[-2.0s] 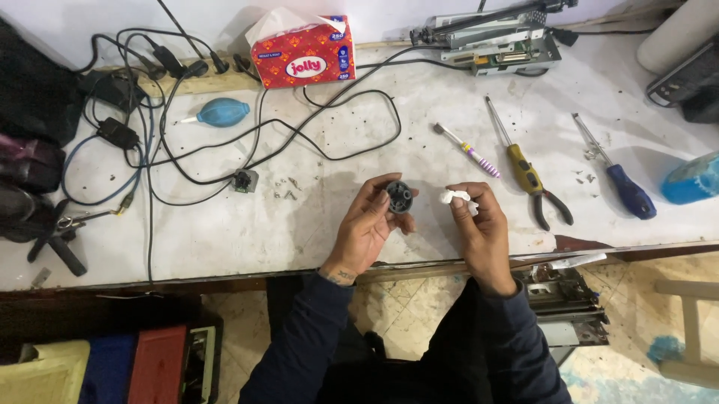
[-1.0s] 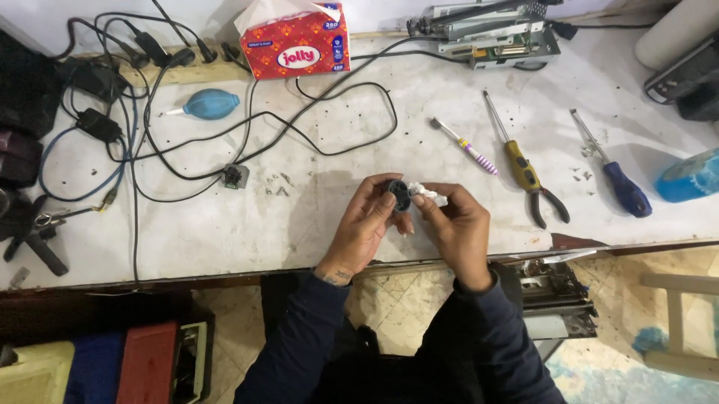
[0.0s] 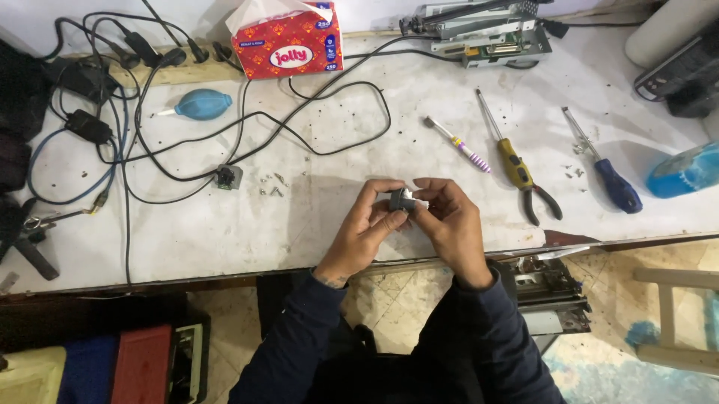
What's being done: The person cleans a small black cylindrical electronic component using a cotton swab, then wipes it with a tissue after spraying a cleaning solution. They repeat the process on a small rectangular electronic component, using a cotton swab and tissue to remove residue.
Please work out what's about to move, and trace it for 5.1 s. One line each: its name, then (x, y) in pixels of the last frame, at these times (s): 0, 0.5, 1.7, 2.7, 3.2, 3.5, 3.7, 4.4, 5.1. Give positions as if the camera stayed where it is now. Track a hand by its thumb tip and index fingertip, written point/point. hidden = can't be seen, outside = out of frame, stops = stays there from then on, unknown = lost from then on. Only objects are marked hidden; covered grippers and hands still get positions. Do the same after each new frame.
round black plastic gear: (400, 201) (401, 203) (400, 200) (388, 197) (385, 194) (388, 195) (389, 195) (377, 195) (376, 191)
crumpled white tissue: (416, 199) (418, 205) (408, 213) (406, 192) (402, 197) (402, 200) (402, 207) (442, 181) (425, 193)
left hand: (403, 213)/(403, 182) (403, 216)/(404, 186) (394, 205)/(402, 182) (375, 186)/(400, 179) (371, 184)/(394, 179) (378, 186)/(397, 180) (377, 187)/(398, 182) (350, 175)/(394, 177) (352, 175)/(387, 172)
right hand: (408, 205)/(410, 193) (406, 209)/(407, 200) (402, 214)/(406, 207) (405, 196)/(408, 190) (399, 200)/(402, 193) (397, 199)/(399, 194) (396, 207)/(398, 202) (434, 187)/(438, 172) (419, 194)/(418, 184)

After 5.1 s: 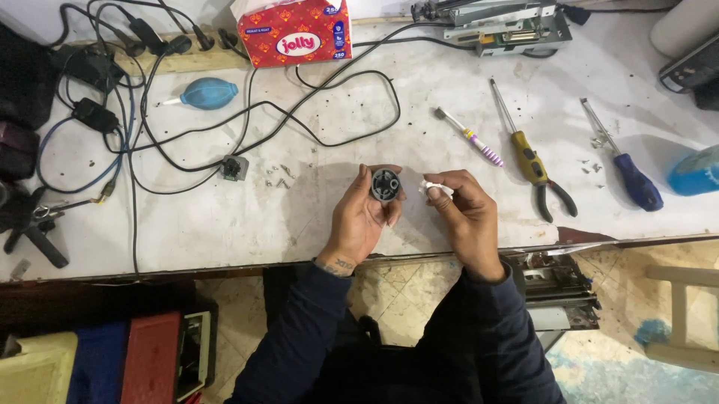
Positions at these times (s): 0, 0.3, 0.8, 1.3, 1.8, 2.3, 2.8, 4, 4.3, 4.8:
round black plastic gear: (385, 185) (387, 185) (394, 197) (382, 191) (386, 188) (388, 183) (370, 182) (261, 179) (270, 178) (270, 180)
crumpled white tissue: (436, 189) (434, 182) (403, 185) (444, 179) (421, 206) (388, 206) (434, 184) (466, 156) (415, 144) (422, 154)
left hand: (360, 169)/(396, 166) (362, 168)/(399, 167) (378, 176)/(410, 174) (359, 169)/(400, 177) (367, 172)/(400, 169) (376, 178)/(398, 169) (341, 168)/(384, 167) (279, 180)/(251, 162) (277, 182)/(261, 166) (274, 183)/(264, 169)
right hand: (429, 189)/(429, 179) (431, 184)/(429, 176) (403, 183)/(400, 177) (441, 177)/(443, 174) (413, 205)/(417, 196) (396, 205)/(389, 200) (437, 185)/(435, 182) (452, 156)/(456, 146) (414, 150)/(408, 141) (421, 162)/(411, 153)

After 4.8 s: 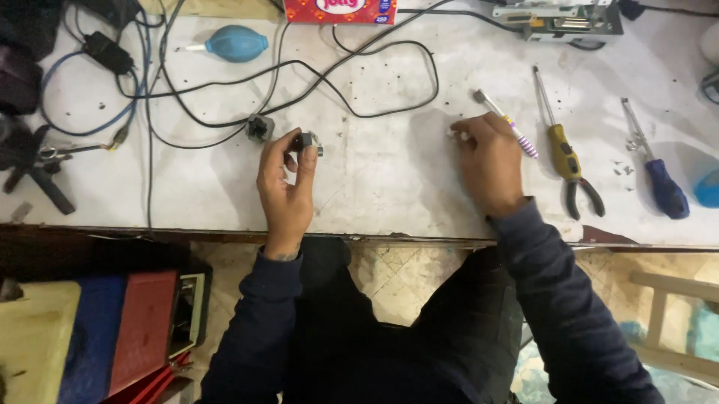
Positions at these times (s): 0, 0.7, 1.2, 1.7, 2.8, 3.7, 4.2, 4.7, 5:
round black plastic gear: (307, 145) (314, 147) (311, 151) (307, 151) (316, 148) (318, 155) (317, 154) (314, 156) (309, 149)
crumpled white tissue: (461, 136) (483, 158) (477, 164) (418, 126) (453, 82) hidden hidden (387, 278) (411, 309)
left hand: (312, 149)/(300, 132) (316, 148)/(309, 134) (317, 150)/(307, 133) (313, 151)/(306, 137) (319, 148)/(314, 135) (323, 153)/(316, 142) (320, 154)/(312, 140) (316, 160)/(300, 139) (313, 164)/(292, 137)
right hand: (458, 144)/(449, 134) (484, 166)/(476, 157) (474, 169)/(479, 161) (423, 128)/(414, 123) (459, 77)/(453, 80) (445, 235)/(430, 231) (446, 233)/(436, 223) (393, 276)/(382, 269) (414, 288)/(397, 303)

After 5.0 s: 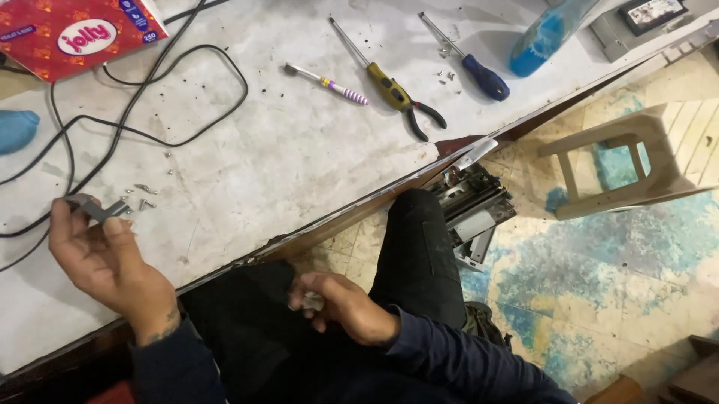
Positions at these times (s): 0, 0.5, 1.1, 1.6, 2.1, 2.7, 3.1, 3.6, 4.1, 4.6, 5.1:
round black plastic gear: (95, 209) (237, 261) (276, 249) (291, 255) (274, 268) (268, 245) (273, 256) (293, 263) (281, 257) (278, 252) (270, 240)
crumpled white tissue: (311, 300) (320, 262) (339, 239) (330, 254) (335, 252) (332, 258) (335, 252) (340, 250) (330, 262) (334, 235) (271, 235)
left hand: (112, 221)/(64, 207) (248, 275)/(223, 246) (294, 263)/(250, 214) (323, 268)/(285, 222) (300, 290)/(268, 246) (254, 264)/(259, 224) (310, 272)/(278, 221) (329, 281)/(297, 234) (319, 269)/(280, 227) (314, 266)/(274, 221) (291, 244)/(265, 212)
right hand: (304, 279)/(297, 301) (310, 273)/(303, 257) (338, 247)/(329, 232) (334, 261)/(322, 243) (343, 251)/(327, 243) (337, 261)/(327, 248) (344, 253)/(325, 243) (345, 250)/(324, 242) (336, 260)/(324, 266) (342, 251)/(339, 229) (274, 247)/(270, 240)

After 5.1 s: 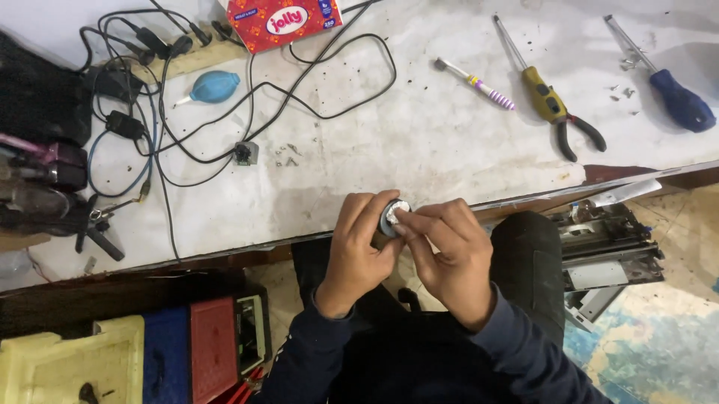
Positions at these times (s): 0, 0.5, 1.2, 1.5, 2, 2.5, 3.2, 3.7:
round black plastic gear: (392, 218) (400, 216) (392, 219) (358, 198) (360, 198) (376, 199) (390, 206) (389, 210)
crumpled white tissue: (399, 212) (408, 211) (487, 202) (479, 214) (469, 238) (463, 227) (454, 213) (454, 217)
left hand: (408, 227)/(397, 191) (412, 228)/(405, 198) (425, 238)/(389, 181) (322, 193)/(390, 197) (324, 194)/(389, 201) (390, 215)/(369, 179) (422, 229)/(381, 178) (421, 227)/(392, 182)
right hand: (398, 224)/(397, 216) (404, 228)/(401, 221) (488, 197)/(490, 195) (491, 201)/(479, 189) (475, 211)/(464, 239) (426, 227)/(426, 226) (442, 217)/(448, 197) (445, 227)/(440, 209)

